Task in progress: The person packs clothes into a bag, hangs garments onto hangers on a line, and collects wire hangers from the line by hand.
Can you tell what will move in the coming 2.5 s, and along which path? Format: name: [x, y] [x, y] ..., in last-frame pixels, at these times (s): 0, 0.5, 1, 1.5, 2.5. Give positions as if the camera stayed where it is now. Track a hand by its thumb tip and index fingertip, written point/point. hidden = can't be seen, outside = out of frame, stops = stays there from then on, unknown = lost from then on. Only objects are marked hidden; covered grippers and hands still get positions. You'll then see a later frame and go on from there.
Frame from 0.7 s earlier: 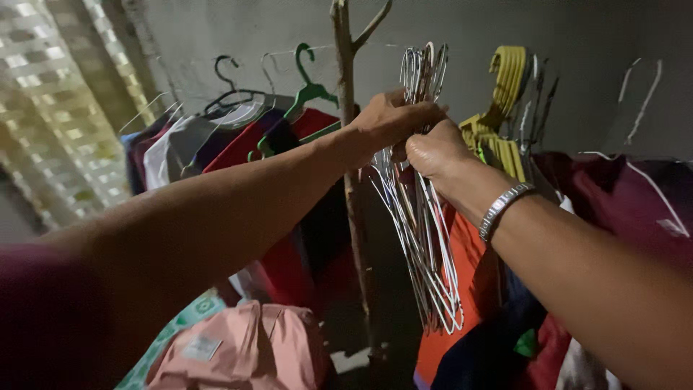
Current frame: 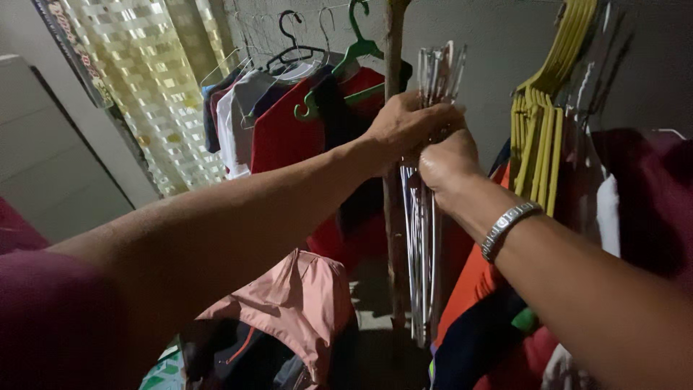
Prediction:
bunch of wire hangers: [427, 197] [417, 197] [322, 260] [188, 356] outside
left hand: [456, 110]/[450, 120] [450, 117]/[447, 112] [316, 170]/[319, 174] [142, 256]/[153, 262] outside
right hand: [420, 141]/[425, 130] [441, 115]/[417, 122] [314, 173]/[295, 189] [119, 331]/[118, 318] outside

